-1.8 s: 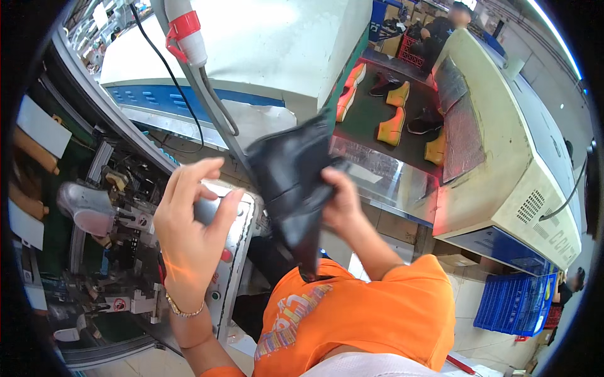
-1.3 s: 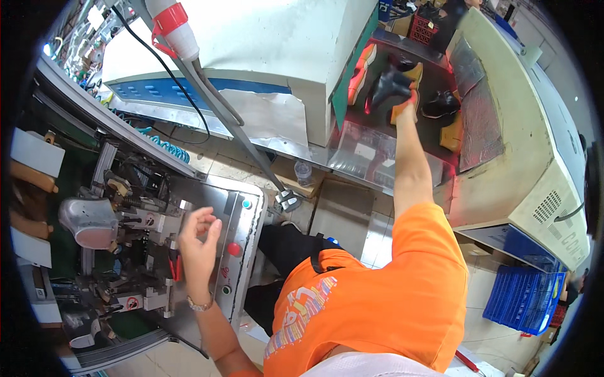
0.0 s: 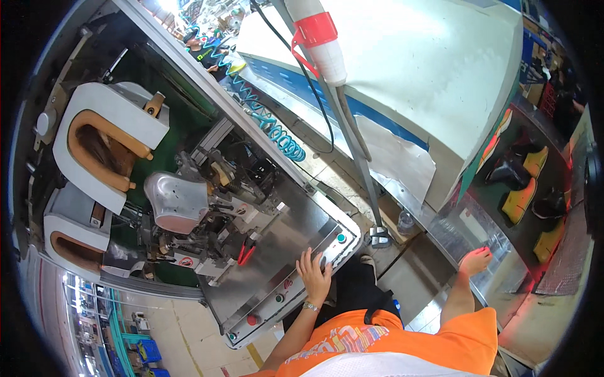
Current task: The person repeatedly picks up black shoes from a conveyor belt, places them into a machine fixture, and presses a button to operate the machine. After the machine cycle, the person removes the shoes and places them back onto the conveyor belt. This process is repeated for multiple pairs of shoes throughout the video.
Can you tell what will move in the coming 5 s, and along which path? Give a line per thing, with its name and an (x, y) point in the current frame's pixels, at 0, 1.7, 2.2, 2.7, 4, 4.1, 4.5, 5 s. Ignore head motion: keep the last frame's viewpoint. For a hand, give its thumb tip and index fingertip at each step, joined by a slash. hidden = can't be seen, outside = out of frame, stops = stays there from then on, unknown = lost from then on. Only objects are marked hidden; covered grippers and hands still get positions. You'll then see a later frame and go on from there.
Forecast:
left hand: (329, 264)/(320, 254) (316, 260)/(315, 260) stops

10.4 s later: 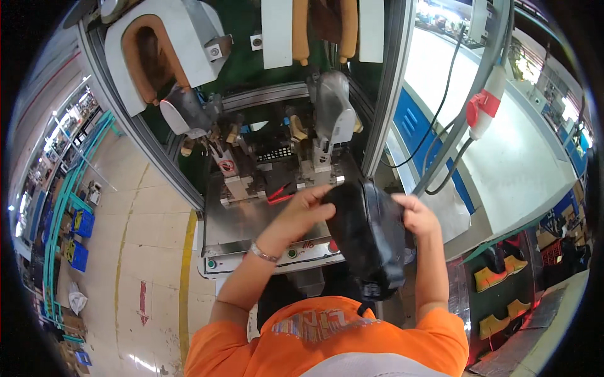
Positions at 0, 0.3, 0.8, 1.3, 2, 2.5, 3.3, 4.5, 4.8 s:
black leather boot upper: (368, 236) (345, 124) (335, 116) (339, 113) (337, 112) (340, 110) (338, 116) (325, 96) (325, 96)
left hand: (336, 208)/(345, 194) (299, 89)/(306, 80) (299, 82)/(300, 79) (344, 156)/(357, 142) (354, 194)/(357, 161) (347, 193)/(350, 163) (354, 206)/(353, 175) (326, 250)/(327, 237) (324, 251)/(325, 238)
right hand: (405, 217)/(387, 206) (382, 90)/(377, 94) (359, 77)/(354, 81) (350, 164)/(330, 157) (337, 146)/(330, 145) (340, 141)/(335, 137) (343, 150)/(339, 148) (397, 220)/(391, 223) (394, 221)/(393, 226)

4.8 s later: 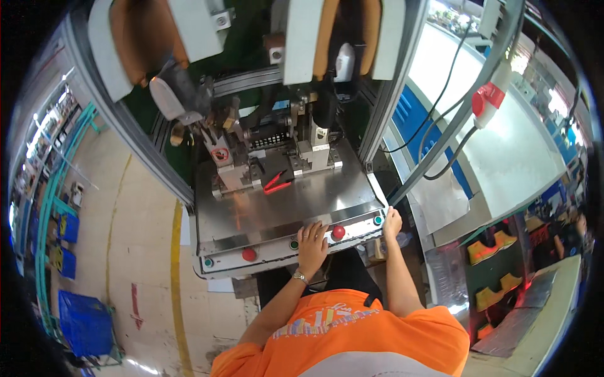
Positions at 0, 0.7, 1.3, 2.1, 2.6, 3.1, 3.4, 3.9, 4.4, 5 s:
right hand: (390, 206)/(388, 211) (390, 209)/(387, 214) (389, 210)/(387, 212) (388, 209)/(385, 213) (387, 209)/(385, 212) (387, 209)/(385, 212) (387, 209)/(385, 212) (387, 209)/(384, 212) (385, 208)/(383, 210) (453, 274)/(455, 287)

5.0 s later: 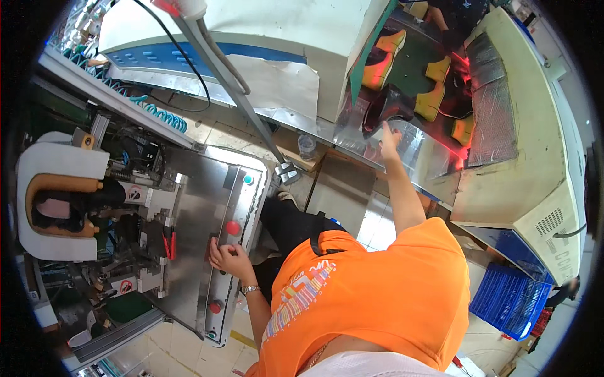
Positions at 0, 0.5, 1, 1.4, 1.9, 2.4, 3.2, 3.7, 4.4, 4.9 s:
black leather boot upper: (387, 107) (390, 114) (289, 214) (150, 295) (186, 349) (221, 375) outside (94, 341) (85, 307) (92, 346)
left hand: (231, 244)/(232, 251) (233, 237)/(228, 234) (223, 224)/(249, 204) (144, 306)/(147, 280) (161, 334)/(176, 320) (210, 363)/(216, 357) outside/(178, 374) (82, 333)/(77, 331) (72, 307)/(69, 307) (99, 341)/(91, 340)
right hand: (379, 123)/(395, 128) (411, 113)/(415, 110) (373, 195)/(337, 180) (257, 211)/(230, 196) (179, 253)/(166, 249) (207, 338)/(206, 333) (174, 330)/(171, 326) (68, 306)/(66, 305) (59, 263)/(58, 263) (123, 284)/(128, 285)

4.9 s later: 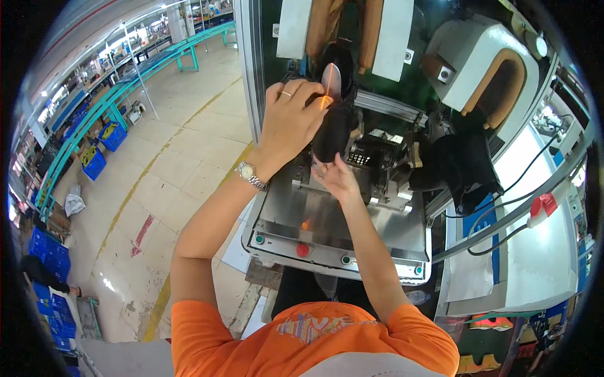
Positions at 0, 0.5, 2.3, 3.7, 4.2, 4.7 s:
black leather boot upper: (458, 168) (458, 168) (468, 164) (423, 342) (506, 343) (510, 335)
left hand: (319, 113)/(325, 101) (309, 135)/(328, 117) (251, 235)/(238, 220) (402, 304)/(394, 310) (373, 265)/(375, 265) (386, 270)/(394, 258)
right hand: (338, 153)/(336, 159) (336, 137)/(332, 140) (490, 187)/(499, 178) (440, 340)/(440, 338) (498, 338)/(499, 345) (421, 344)/(431, 345)

